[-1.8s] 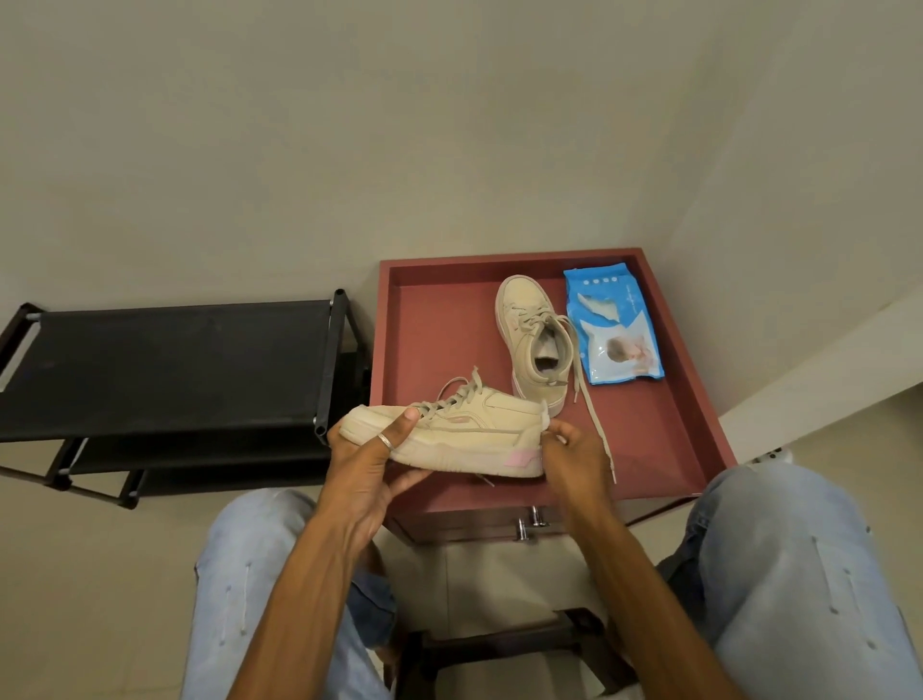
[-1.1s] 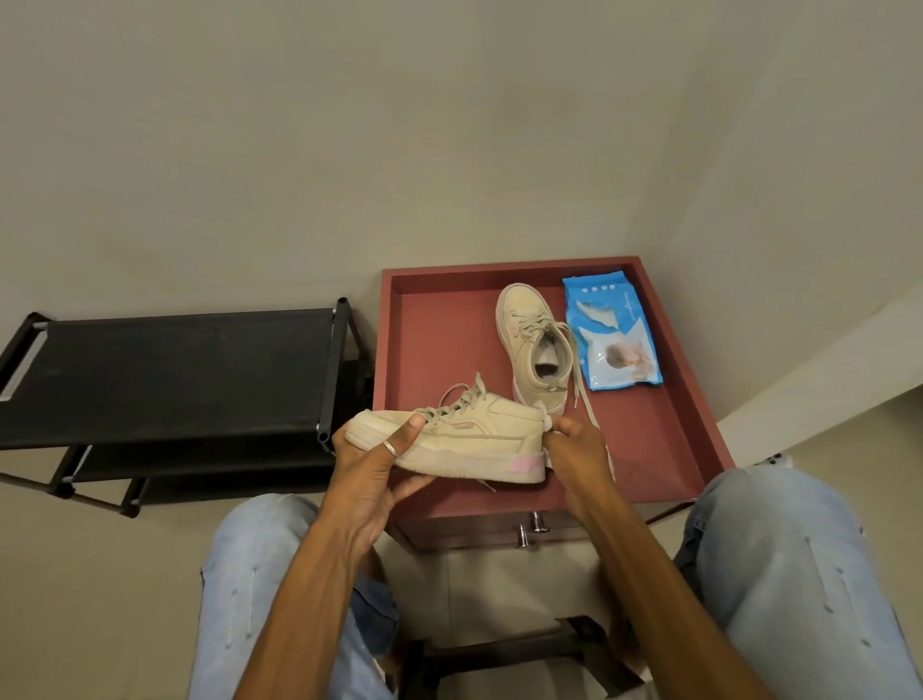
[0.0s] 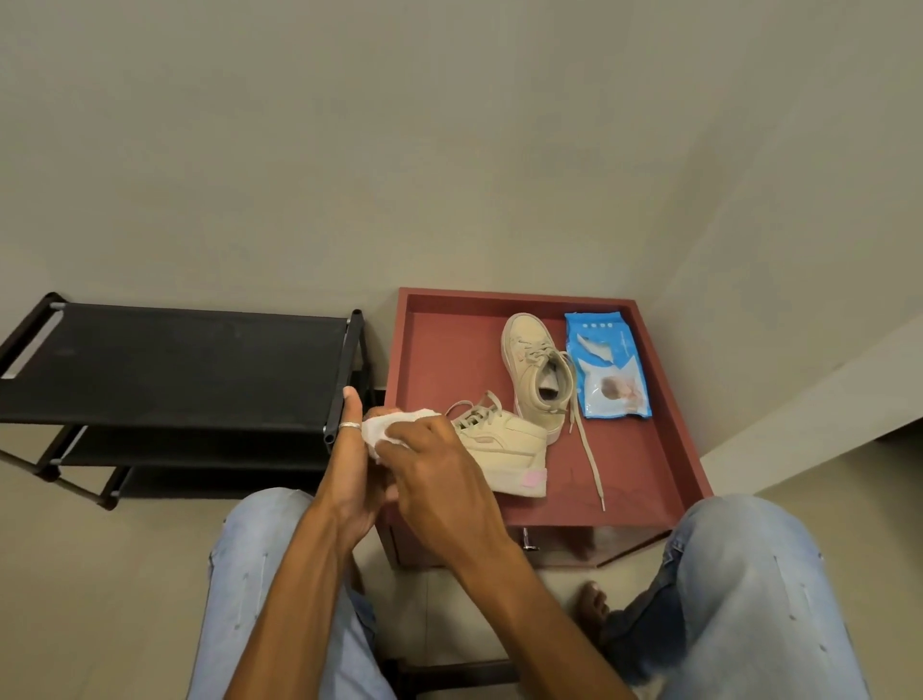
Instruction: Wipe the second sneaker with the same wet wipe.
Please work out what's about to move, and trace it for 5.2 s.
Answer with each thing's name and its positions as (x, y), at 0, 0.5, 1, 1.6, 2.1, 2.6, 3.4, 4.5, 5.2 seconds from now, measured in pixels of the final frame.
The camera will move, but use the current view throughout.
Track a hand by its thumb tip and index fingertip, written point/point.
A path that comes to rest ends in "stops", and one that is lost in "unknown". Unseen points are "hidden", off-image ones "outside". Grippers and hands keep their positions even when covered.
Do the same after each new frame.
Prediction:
cream sneaker: (476, 447) (469, 447) (458, 438) (462, 442) (462, 435) stops
white wet wipe: (389, 427) (377, 428) (445, 453) (485, 465) (491, 458) (525, 460) (499, 456) (543, 468) (527, 462)
left hand: (354, 386)/(420, 419) (354, 385)/(412, 430) (352, 387)/(404, 430) (387, 393)/(402, 413) (483, 448)/(408, 424) (452, 436)/(391, 414) stops
right hand: (392, 467)/(376, 446) (386, 466)/(372, 444) (465, 476)/(446, 450) (509, 484)/(488, 459) (507, 476)/(493, 449) (530, 486)/(524, 461) (501, 473)/(497, 456) (544, 496)/(539, 486) (529, 482)/(522, 465)

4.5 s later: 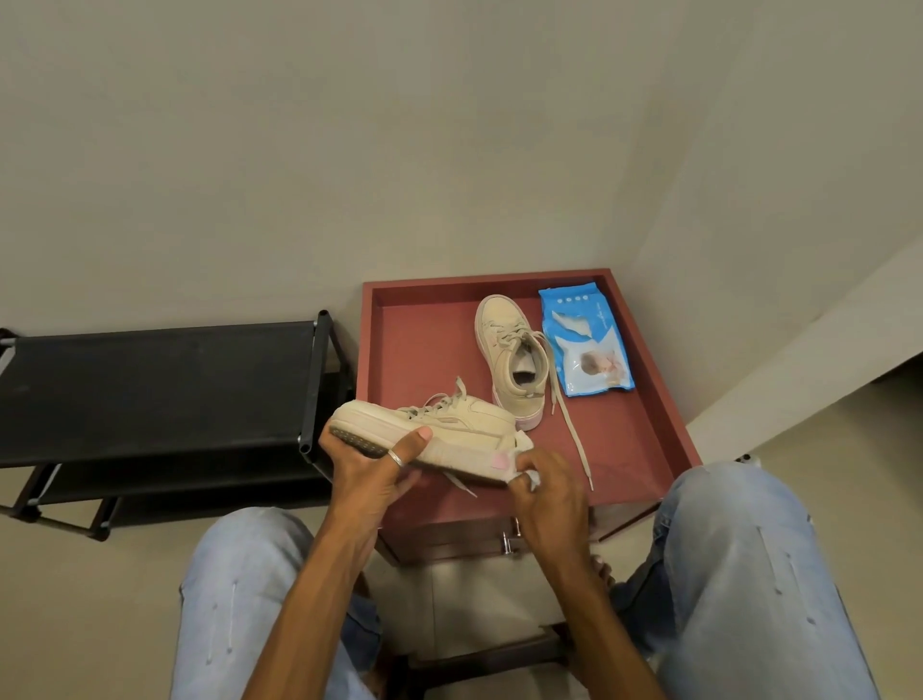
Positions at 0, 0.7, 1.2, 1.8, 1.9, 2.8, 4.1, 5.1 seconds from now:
cream sneaker: (430, 434) (428, 433) (427, 429) (371, 407) (383, 410) (405, 406) (410, 418) (413, 414)
white wet wipe: (522, 455) (503, 451) (521, 462) (425, 420) (451, 412) (426, 464) (434, 380) (469, 406)
cream shoelace: (437, 404) (433, 403) (432, 400) (367, 367) (379, 366) (398, 365) hidden (420, 363)
left hand: (424, 434)/(359, 408) (420, 436)/(361, 411) (426, 423)/(379, 413) (376, 403)/(424, 398) (380, 403)/(424, 395) (369, 398)/(425, 398) (383, 406)/(451, 396) (392, 410)/(437, 394)
right hand: (526, 484)/(519, 474) (508, 471)/(499, 455) (512, 463)/(516, 449) (456, 440)/(441, 418) (478, 429)/(464, 404) (437, 486)/(423, 470) (455, 398)/(444, 385) (485, 419)/(474, 406)

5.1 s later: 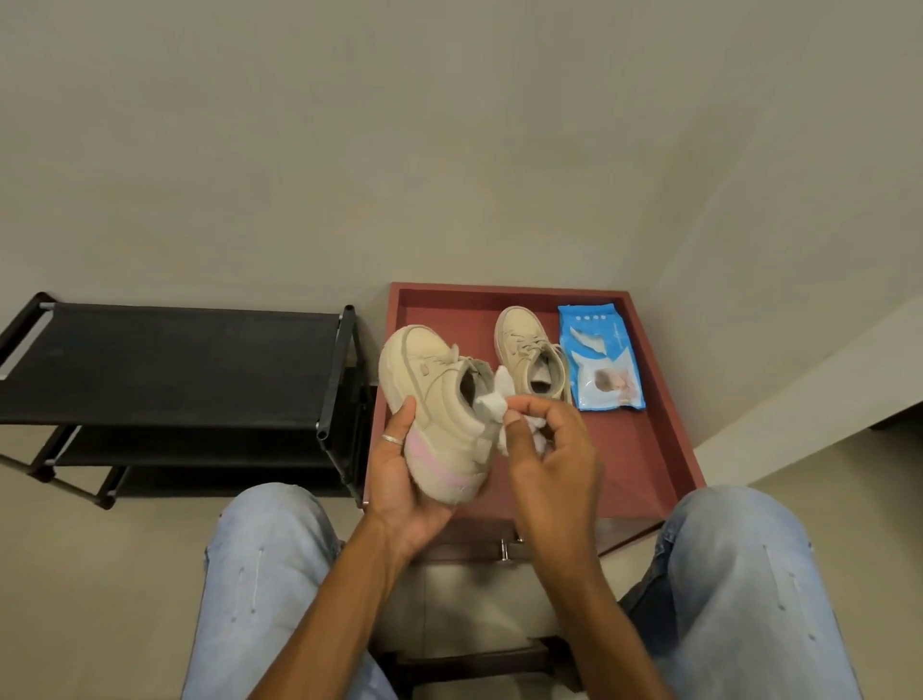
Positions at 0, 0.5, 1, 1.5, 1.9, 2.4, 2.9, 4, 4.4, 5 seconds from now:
cream sneaker: (438, 408) (443, 408) (437, 399) (446, 446) (460, 451) (446, 464) (458, 448) (463, 452) (457, 457) (462, 450)
white wet wipe: (499, 403) (467, 363) (474, 460) (432, 372) (469, 347) (435, 350) (508, 375) (485, 347) (470, 366) (488, 335)
cream shoelace: (450, 361) (450, 359) (449, 357) (468, 403) (484, 443) (483, 445) (482, 447) (491, 447) stops
left hand: (420, 402)/(462, 392) (426, 405)/(464, 393) (416, 396)/(431, 384) (406, 391)/(467, 386) (401, 386)/(472, 389) (421, 390)/(469, 395) (395, 380)/(468, 390) (411, 386)/(469, 400) stops
right hand: (512, 417)/(505, 403) (493, 369)/(473, 355) (513, 471)/(476, 456) (461, 394)/(442, 370) (495, 368)/(479, 341) (438, 397)/(407, 391) (510, 383)/(487, 353) (510, 363)/(483, 342) (501, 385)/(486, 357) (510, 353)/(503, 327)

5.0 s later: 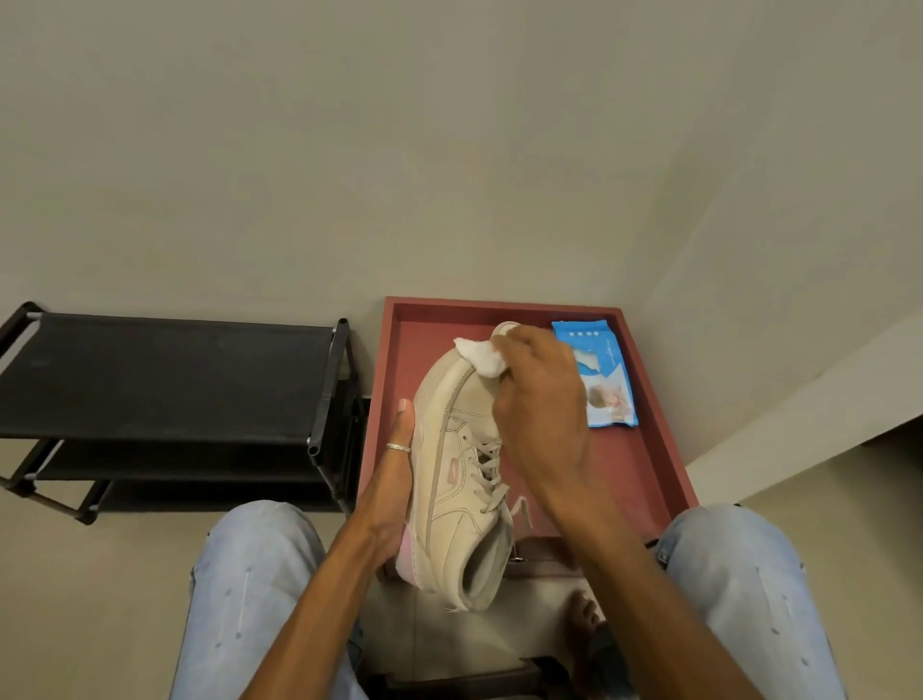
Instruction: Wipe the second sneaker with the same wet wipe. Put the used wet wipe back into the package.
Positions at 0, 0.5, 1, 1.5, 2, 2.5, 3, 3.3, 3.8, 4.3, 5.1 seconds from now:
cream sneaker: (456, 469) (449, 462) (432, 427) (442, 394) (444, 376) (441, 395) stops
white wet wipe: (483, 354) (440, 419) (527, 441) (506, 442) (503, 421) (501, 403) (499, 387) (552, 348) (602, 347) (575, 367) (580, 367)
cream shoelace: (487, 465) (476, 465) (453, 412) (463, 375) (457, 359) (450, 378) (492, 400) stops
left hand: (406, 399)/(462, 415) (387, 396)/(454, 405) (365, 377)/(442, 390) (385, 340)/(447, 362) (471, 377)/(446, 362) (437, 410)/(432, 381) (435, 393)/(422, 364) (454, 373)/(441, 349) (498, 378)/(493, 347) (491, 400)/(484, 369) (494, 402)/(485, 371)
right hand: (504, 371)/(498, 346) (478, 418)/(451, 406) (543, 415)/(551, 438) (481, 420)/(505, 441) (477, 388)/(488, 411) (463, 398)/(473, 411) (496, 345)/(489, 377) (560, 338)/(545, 331) (594, 342)/(607, 342) (591, 394)/(579, 372) (584, 385)/(593, 387)

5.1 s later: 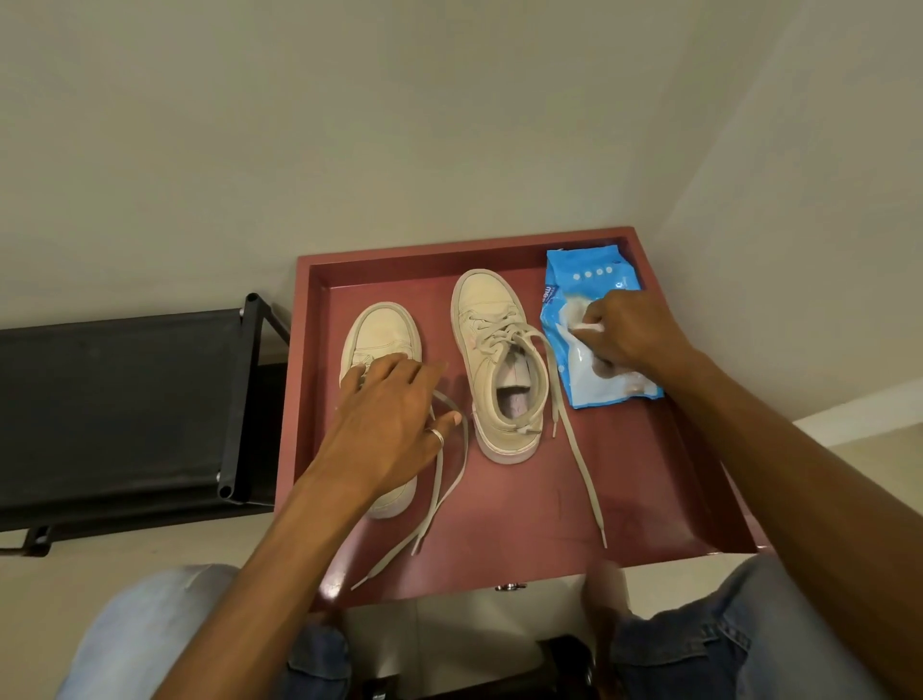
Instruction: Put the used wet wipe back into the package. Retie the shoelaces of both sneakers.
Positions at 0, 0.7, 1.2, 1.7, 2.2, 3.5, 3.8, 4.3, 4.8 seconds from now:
cream shoelace: (450, 411) (450, 411) (450, 411) (383, 387) (381, 391) (375, 372) (365, 381) (364, 377) (330, 300)
left hand: (457, 407)/(443, 357) (453, 405)/(442, 355) (377, 419)/(352, 376) (347, 439)/(327, 425) (353, 422)/(332, 453) (352, 366)/(358, 356) (283, 319)/(293, 301) (258, 299)/(290, 301) (256, 215)/(268, 188)
right hand: (587, 348)/(601, 349) (588, 305)/(603, 331) (570, 327)/(570, 349) (422, 423)/(441, 435) (398, 429)/(423, 443) (372, 357)/(378, 352) (420, 289)/(409, 283) (418, 308)/(415, 297) (323, 211)/(327, 180)

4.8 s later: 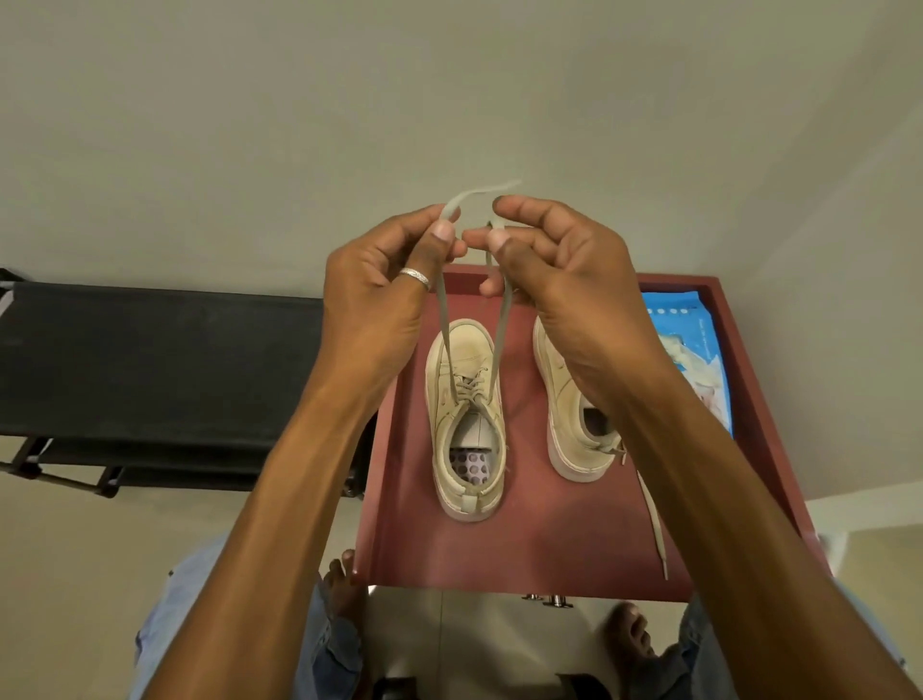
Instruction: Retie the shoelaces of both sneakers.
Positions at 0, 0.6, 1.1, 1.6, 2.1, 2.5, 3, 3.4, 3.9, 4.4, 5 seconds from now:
cream shoelace: (470, 303) (483, 271) (469, 272) (476, 258) (500, 287) (488, 295) (492, 283) (482, 251) (475, 305) (465, 316) (466, 349)
left hand: (439, 225)/(449, 205) (485, 243)/(481, 211) (495, 291)/(496, 225) (484, 273)/(466, 223) (490, 279)/(484, 259) (481, 240)/(496, 282) (465, 219)/(493, 268) (462, 252)/(474, 255) (373, 288)/(368, 314) (361, 236)/(373, 272) (426, 286)/(436, 311)
right hand: (499, 230)/(498, 205) (497, 226)/(490, 218) (485, 249)/(473, 244) (504, 230)/(494, 244) (522, 243)/(502, 249) (502, 266)/(503, 243) (475, 262)/(475, 248) (534, 223)/(520, 226) (597, 262)/(584, 263) (514, 343)/(493, 312) (533, 346)/(536, 356)

